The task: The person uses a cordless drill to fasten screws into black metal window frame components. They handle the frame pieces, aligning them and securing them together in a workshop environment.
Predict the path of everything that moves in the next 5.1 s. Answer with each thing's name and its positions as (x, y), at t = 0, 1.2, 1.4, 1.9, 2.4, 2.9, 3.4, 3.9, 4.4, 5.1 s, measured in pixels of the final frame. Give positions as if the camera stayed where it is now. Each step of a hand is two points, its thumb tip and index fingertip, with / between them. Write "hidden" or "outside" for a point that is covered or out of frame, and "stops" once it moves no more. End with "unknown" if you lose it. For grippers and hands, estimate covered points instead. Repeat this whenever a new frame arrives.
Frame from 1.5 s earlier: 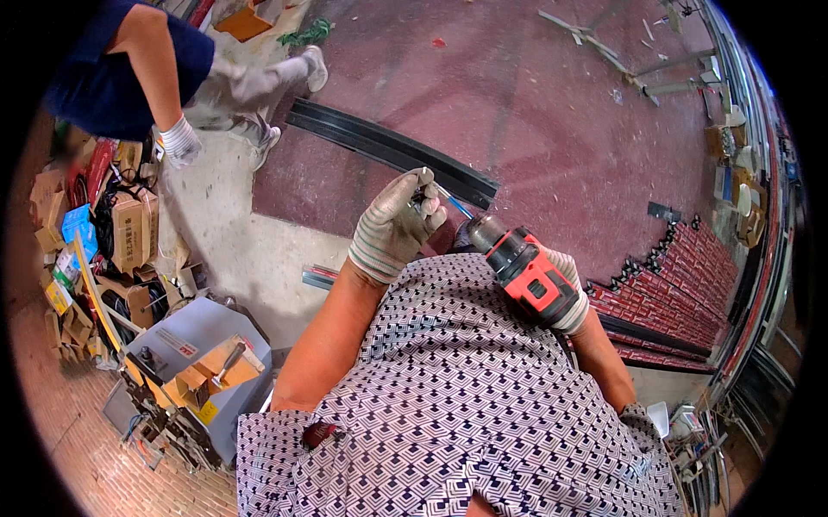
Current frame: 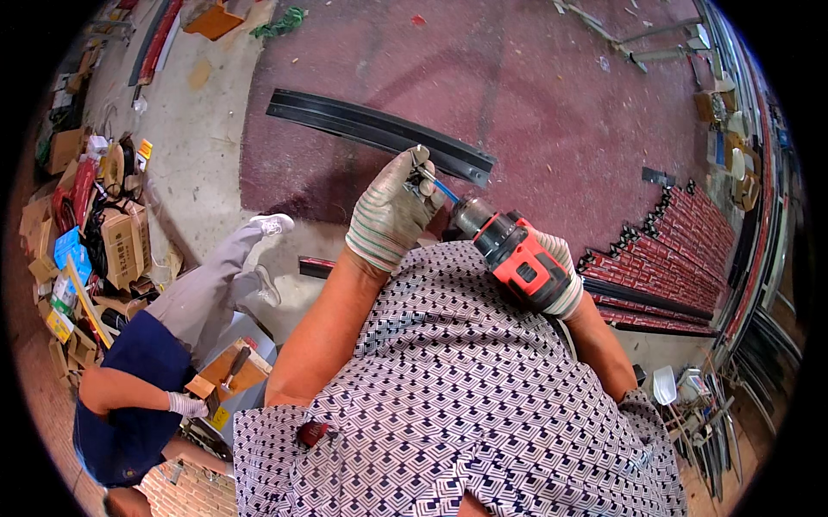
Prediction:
red and black cordless drill: (514, 256) (491, 280) (482, 288) (460, 304) (471, 322) (469, 320) (475, 320) (477, 319) stops
black metal window frame: (380, 129) (380, 129) (380, 129) (380, 129) (337, 202) (340, 215) (341, 217) stops
left hand: (403, 159)/(420, 154) (391, 188)/(405, 187) (387, 196)/(400, 197) (369, 222)/(387, 242) (319, 174)/(327, 196) (333, 174)/(328, 185) (332, 176)/(325, 194) stops
right hand: (524, 237)/(508, 235) (486, 277)/(483, 268) (493, 272)/(481, 264) (449, 321)/(449, 303) (461, 330)/(464, 320) (459, 333)/(464, 310) (457, 338)/(467, 312) stops

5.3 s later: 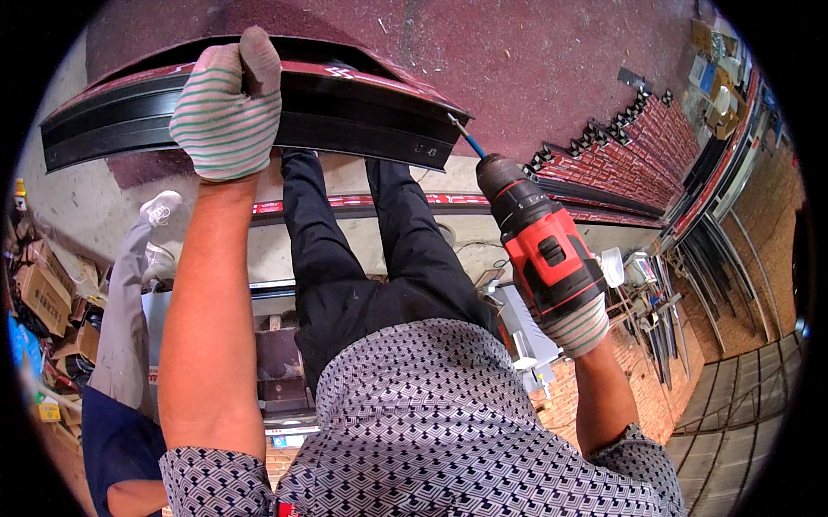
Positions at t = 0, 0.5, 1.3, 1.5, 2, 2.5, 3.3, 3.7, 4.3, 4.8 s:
red and black cordless drill: (540, 240) (563, 216) (545, 226) (536, 229) (538, 228) (536, 227) (534, 237) (531, 236) (522, 217) (514, 218)
black metal window frame: (287, 109) (284, 109) (280, 111) (284, 108) (280, 106) (282, 104) (277, 100) (271, 103) (269, 92) (281, 86)
left hand: (264, 32)/(252, 72) (268, 38)/(257, 73) (268, 45)/(259, 80) (270, 47)/(261, 80) (274, 44)/(266, 74) (273, 45)/(265, 74) (276, 49)/(265, 80) (273, 55)/(263, 82) (265, 33)/(255, 68) (266, 15)/(255, 43)
right hand: (514, 280)/(527, 232) (551, 260)/(545, 221) (537, 256)/(531, 212) (544, 243)/(527, 217) (540, 250)/(531, 209) (532, 261)/(532, 214) (564, 196)/(533, 206) (542, 238)/(542, 210) (528, 244)/(548, 205) (530, 215)/(522, 202)

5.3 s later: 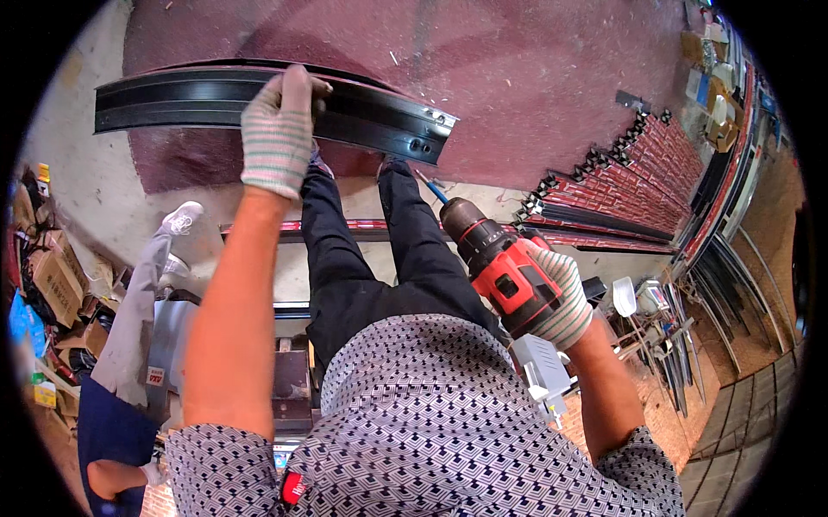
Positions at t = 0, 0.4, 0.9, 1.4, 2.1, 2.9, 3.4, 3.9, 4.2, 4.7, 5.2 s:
red and black cordless drill: (502, 269) (513, 297) (497, 289) (501, 276) (489, 292) (487, 286) (490, 282) (489, 282) (480, 283) (490, 259) (515, 232)
black metal window frame: (272, 98) (280, 98) (280, 98) (280, 98) (280, 98) (280, 98) (280, 98) (280, 98) (280, 98) (280, 98) (295, 101)
handful of small screws: hidden (373, 171) (386, 184) (390, 201) (379, 190) (384, 188) (383, 185) (382, 189) hidden hidden hidden
left hand: (303, 68)/(325, 91) (359, 145)/(397, 139) (370, 154)/(416, 152) (388, 168)/(416, 160) (365, 157)/(392, 156) (366, 157)/(388, 151) (362, 153)/(387, 153) (361, 154)/(386, 155) (367, 154)/(393, 159) (404, 168)/(422, 182) (267, 73)/(281, 76)
right hand: (528, 246)/(508, 238) (512, 291)/(501, 267) (522, 260)/(494, 252) (518, 254)/(495, 242) (495, 284)/(485, 253) (486, 290)/(477, 255) (489, 289)/(479, 251) (485, 290)/(477, 250) (477, 288)/(475, 251) (486, 273)/(482, 236) (514, 252)/(503, 233)

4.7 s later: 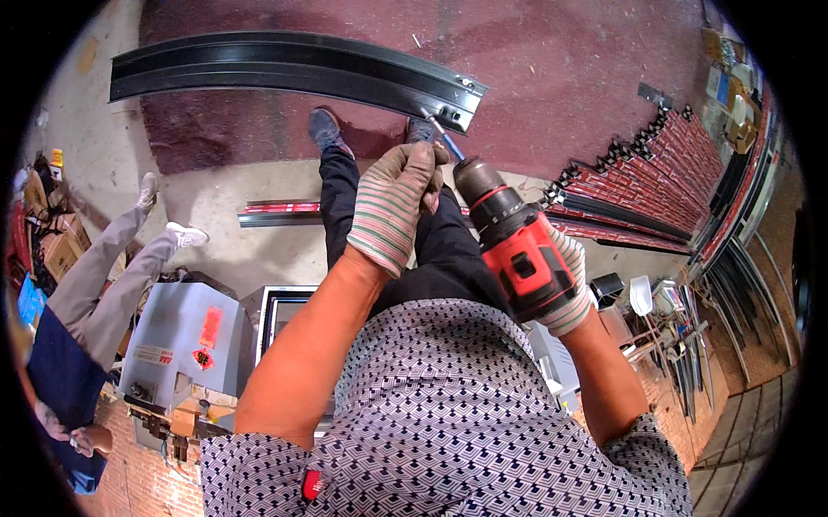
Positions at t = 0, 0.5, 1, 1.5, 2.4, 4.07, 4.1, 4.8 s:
red and black cordless drill: (514, 243) (540, 217) (533, 214) (533, 212) (546, 218) (557, 212) (557, 211) (539, 226)
left hand: (425, 145)/(443, 160) (281, 48)/(296, 52) (257, 21)/(258, 26) (267, 17)/(261, 21) (275, 25)/(267, 29) (280, 24)/(277, 30) (279, 26)/(276, 31) (281, 36)/(278, 39)
right hand: (510, 258)/(506, 220) (539, 238)/(527, 218) (546, 223)/(528, 208) (562, 207)/(534, 200) (540, 252)/(540, 216) (552, 245)/(544, 211) (552, 244)/(544, 211) (565, 204)/(542, 204)

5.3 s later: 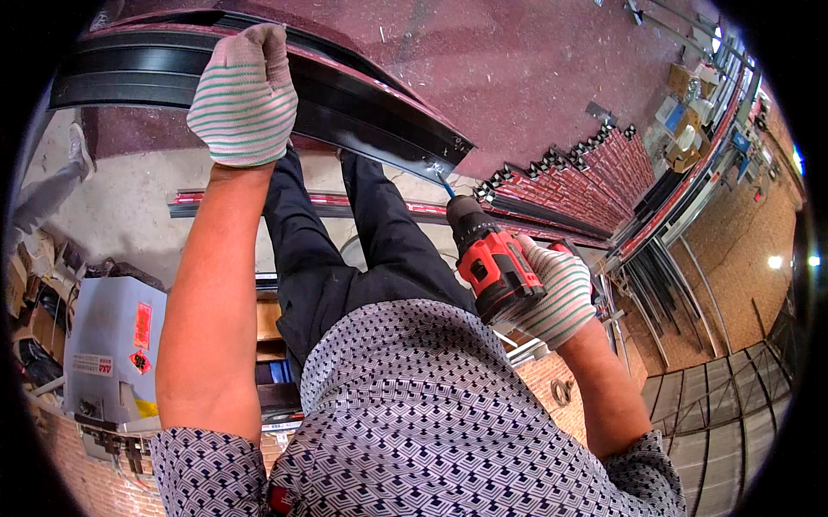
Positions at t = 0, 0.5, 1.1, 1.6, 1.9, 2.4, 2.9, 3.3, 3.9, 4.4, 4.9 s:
red and black cordless drill: (494, 262) (488, 264) (485, 265) (483, 268) (484, 269) (484, 271) (484, 274) (483, 274) (482, 277) (481, 282) (476, 293)
black metal window frame: (305, 93) (305, 98) (310, 101) (310, 102) (313, 103) (314, 106) (313, 107) (313, 108) (312, 110) (310, 112) (298, 121)
left hand: (273, 32)/(269, 31) (275, 33)/(269, 35) (278, 37)/(274, 39) (281, 42)/(273, 44) (284, 43)/(276, 45) (283, 43)/(275, 48) (279, 47)/(277, 51) (278, 47)/(274, 50) (282, 47)/(276, 55) (276, 49)/(270, 55) (259, 62)/(256, 66)
right hand: (507, 257)/(500, 247) (492, 265)/(491, 250) (482, 274)/(491, 251) (486, 285)/(499, 259) (486, 288)/(501, 259) (482, 297)/(505, 264) (483, 294)/(503, 264) (482, 298)/(503, 265) (492, 292)/(507, 268) (494, 295)/(506, 271) (483, 309)/(499, 274)

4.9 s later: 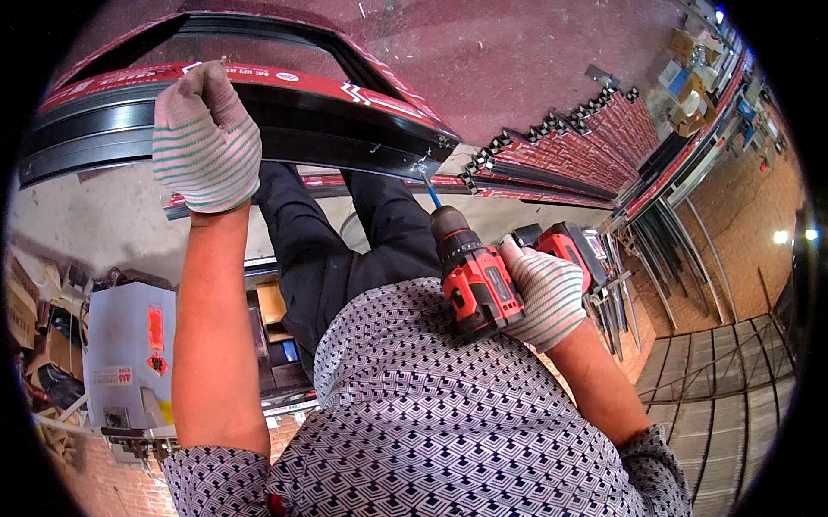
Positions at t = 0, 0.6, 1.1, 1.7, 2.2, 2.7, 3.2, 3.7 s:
red and black cordless drill: (476, 278) (476, 301) (480, 315) (479, 320) (473, 284) (492, 228) (488, 184) (471, 147)
black metal window frame: (269, 119) (254, 134) (256, 130) (257, 132) (234, 138) (171, 97) (219, 68) (227, 60)
left hand: (217, 65)/(217, 68) (194, 90)/(197, 96) (186, 99)/(185, 100) (174, 116)/(161, 122) (181, 88)/(179, 91) (211, 43)/(205, 54) (230, 162)/(238, 166) (190, 190)/(205, 185)
right hand: (484, 294)/(500, 257) (489, 310)/(500, 281) (497, 315)/(507, 293) (500, 320)/(505, 292) (496, 281)/(508, 266) (505, 253)/(512, 215) (509, 206)/(502, 178) (487, 172)/(481, 148)

